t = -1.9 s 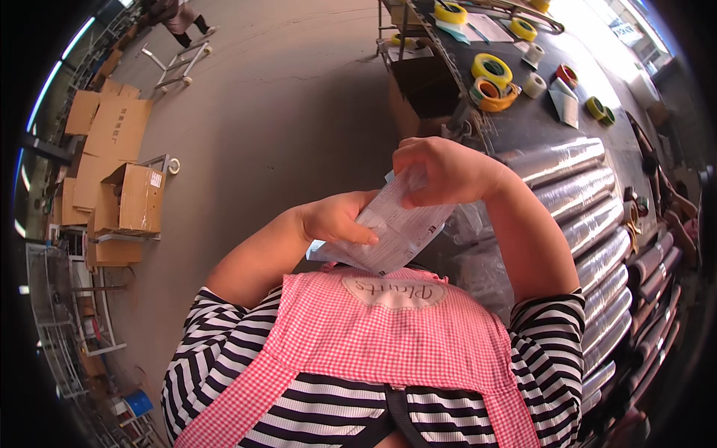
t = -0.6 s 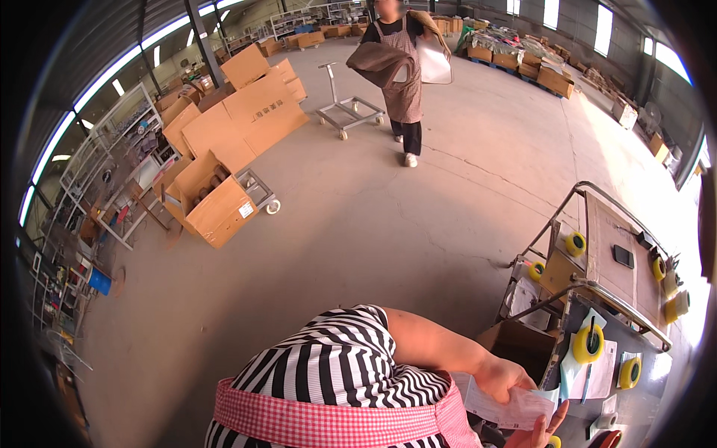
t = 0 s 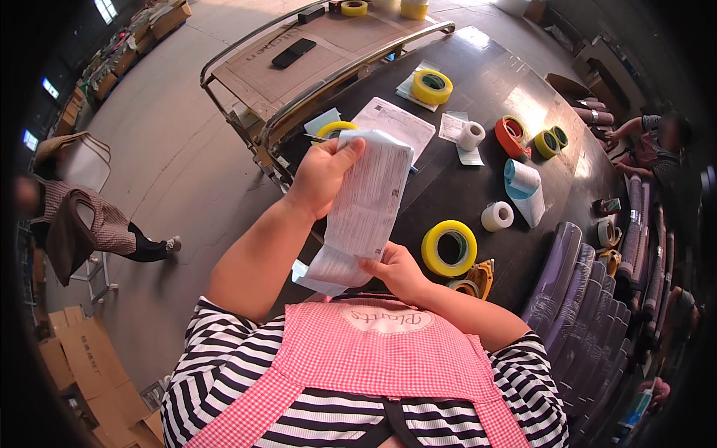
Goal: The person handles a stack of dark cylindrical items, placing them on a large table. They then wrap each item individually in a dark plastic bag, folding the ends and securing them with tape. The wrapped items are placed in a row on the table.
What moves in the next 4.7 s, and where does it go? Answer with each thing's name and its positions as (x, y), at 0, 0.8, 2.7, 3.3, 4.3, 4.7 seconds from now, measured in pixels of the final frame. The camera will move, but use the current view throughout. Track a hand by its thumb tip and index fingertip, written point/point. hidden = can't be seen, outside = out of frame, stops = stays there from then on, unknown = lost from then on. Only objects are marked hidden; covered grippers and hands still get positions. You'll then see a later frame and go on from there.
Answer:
strip of white shipping labels: (364, 207) (396, 190) (370, 154) stops
yellow tape roll: (335, 133) (351, 150) (342, 146) stops
left hand: (358, 143)/(370, 151) (367, 158)/(357, 136) (537, 430)/(551, 425) (552, 406)/(574, 389) (426, 135)/(427, 130) (434, 138)/(437, 134)
right hand: (360, 257)/(355, 243) (402, 201)/(414, 189) outside outside (527, 245)/(531, 229) (482, 169)/(488, 158)

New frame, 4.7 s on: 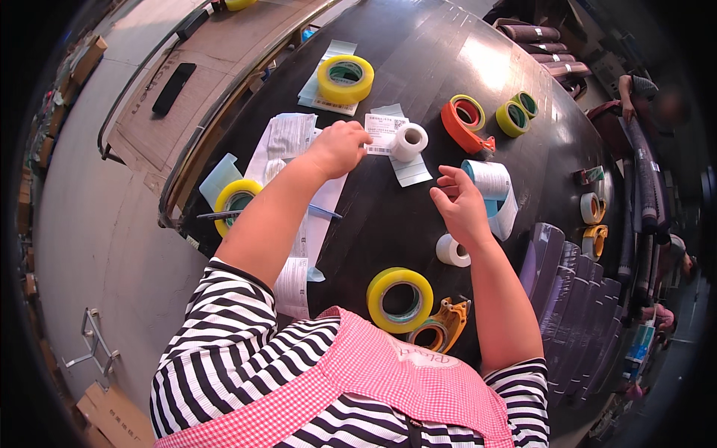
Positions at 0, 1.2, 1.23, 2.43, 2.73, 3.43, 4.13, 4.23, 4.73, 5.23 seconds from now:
small white film roll: (409, 141) (416, 138) (410, 138) (542, 440) hidden hidden hidden hidden hidden hidden
left hand: (361, 153)/(365, 144) (373, 212)/(390, 184) (373, 212)/(390, 184) (475, 447)/(488, 443) outside (544, 441)/(544, 440) (577, 397)/(575, 394) (583, 386)/(580, 383) (595, 334)/(592, 330) (596, 334)/(590, 333)
right hand: (429, 190)/(437, 169) (408, 157)/(423, 123) (403, 158)/(417, 123) outside/(463, 447) outside outside (550, 420)/(547, 420) (554, 415)/(551, 414) (563, 405)/(560, 404) (566, 405)/(563, 405)

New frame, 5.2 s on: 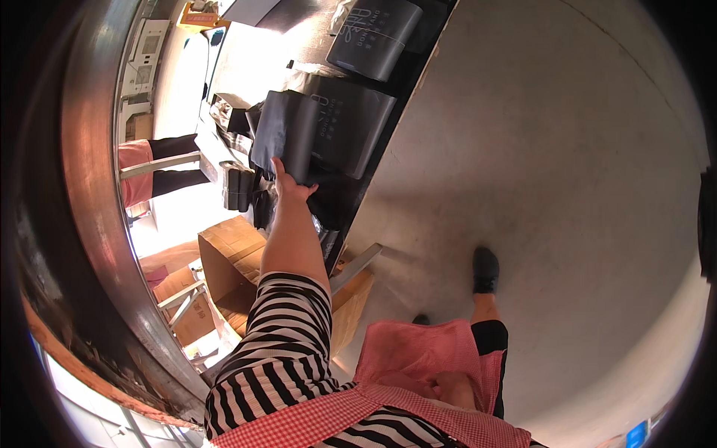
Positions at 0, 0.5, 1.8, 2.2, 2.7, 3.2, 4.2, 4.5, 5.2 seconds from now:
stack of dark plastic bags: (285, 134) (304, 168) outside outside outside (225, 440) (224, 403) (222, 400) (217, 394)
left hand: (273, 157)/(291, 158) (283, 195)/(289, 193) outside outside outside (243, 446)/(233, 439) (236, 419)/(231, 410) (231, 415)/(226, 404) (231, 409)/(225, 399)
right hand: (423, 389)/(426, 383) (422, 381)/(431, 376) outside outside outside/(213, 447) (192, 437)/(194, 430) (206, 390)/(205, 380) (187, 380)/(183, 371) (215, 399)/(215, 387)

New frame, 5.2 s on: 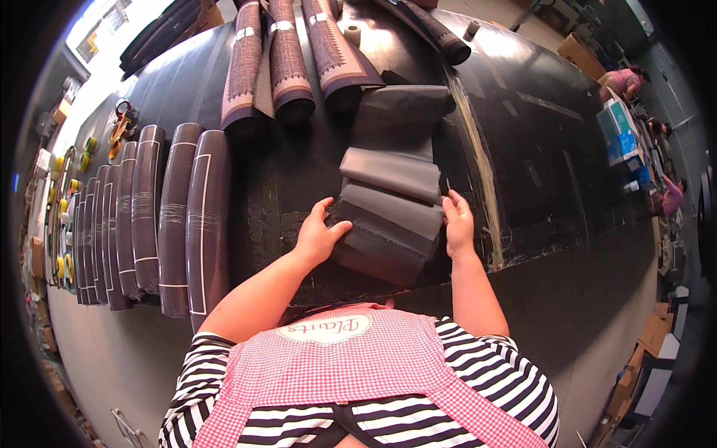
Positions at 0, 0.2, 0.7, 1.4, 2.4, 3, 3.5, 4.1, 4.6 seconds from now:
stack of dark plastic bags: (389, 190) (390, 198) (384, 220) (386, 259) (411, 215) (405, 203) (410, 180) (451, 239) (451, 239)
dark rolled mat in clear film: (208, 224) (208, 224) (208, 224) (208, 224) (208, 224) (208, 224) (208, 224) (212, 223) (322, 227)
left hand: (347, 225)/(334, 202) (345, 232)/(334, 214) (335, 244)/(330, 241) (325, 328)/(328, 291) (407, 65)/(411, 38) (382, 148)/(357, 144) (367, 114)/(354, 105) (227, 242)/(185, 204) (323, 237)/(286, 187)
right hand: (443, 200)/(447, 192) (427, 231)/(440, 218) (418, 267)/(422, 262) (403, 299)/(395, 290) (403, 311)/(401, 298) (414, 299)/(414, 284) (432, 273)/(446, 245) (406, 264)/(410, 237) (318, 313)/(358, 234)

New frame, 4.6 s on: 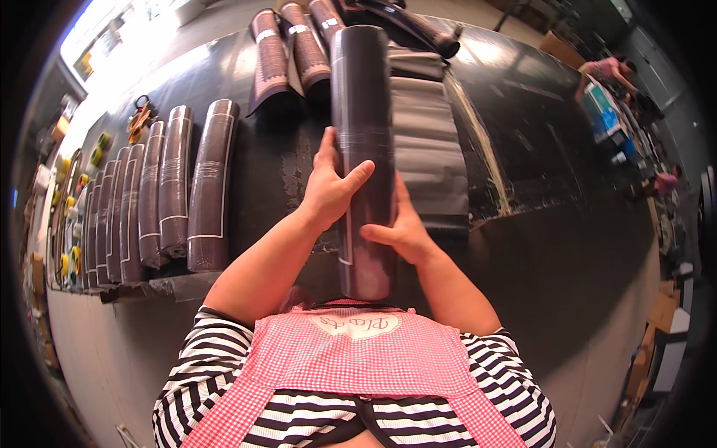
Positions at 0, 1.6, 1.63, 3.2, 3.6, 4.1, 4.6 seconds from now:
dark plastic bag: (428, 151) (423, 97) (424, 97) (433, 152) (415, 181) (421, 207) (425, 198)
dark rolled mat in clear film: (364, 157) (414, 219) (416, 217) hidden hidden hidden hidden
left hand: (366, 165)/(329, 133) (408, 129)/(409, 129) (410, 128)/(410, 128) (417, 272)/(412, 262) (377, 292)/(370, 298) (398, 302)/(400, 293) (399, 318)/(398, 322)
right hand: (365, 228)/(391, 168) (452, 202)/(459, 191) (453, 189)/(458, 179) (421, 278)/(414, 267) (426, 299)/(417, 299) (437, 307)/(435, 308) (442, 308)/(434, 310)

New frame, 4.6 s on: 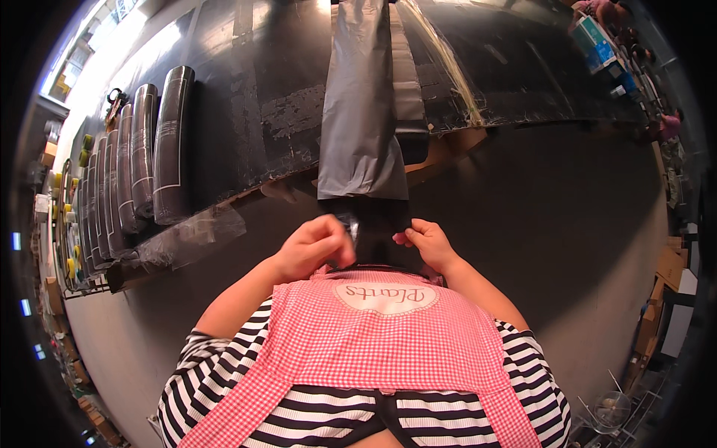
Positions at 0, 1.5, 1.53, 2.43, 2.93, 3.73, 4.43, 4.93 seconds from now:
dark plastic bag: (361, 106) (366, 99) (366, 98) (359, 49) (364, 45) (363, 50) (483, 44) (468, 46)
left hand: (340, 238)/(340, 243) (347, 189)/(353, 182) (347, 187)/(354, 180) (323, 79)/(332, 89) (342, 89)/(331, 86) (339, 165)/(332, 144) (200, 188)/(182, 178) (197, 200)/(153, 197)
right hand: (406, 230)/(397, 233) (426, 175)/(422, 175) (425, 174)/(420, 172) (400, 66)/(410, 77) (399, 76)/(410, 79) (368, 76)/(397, 61) (512, 65)/(503, 56) (484, 62)/(491, 40)

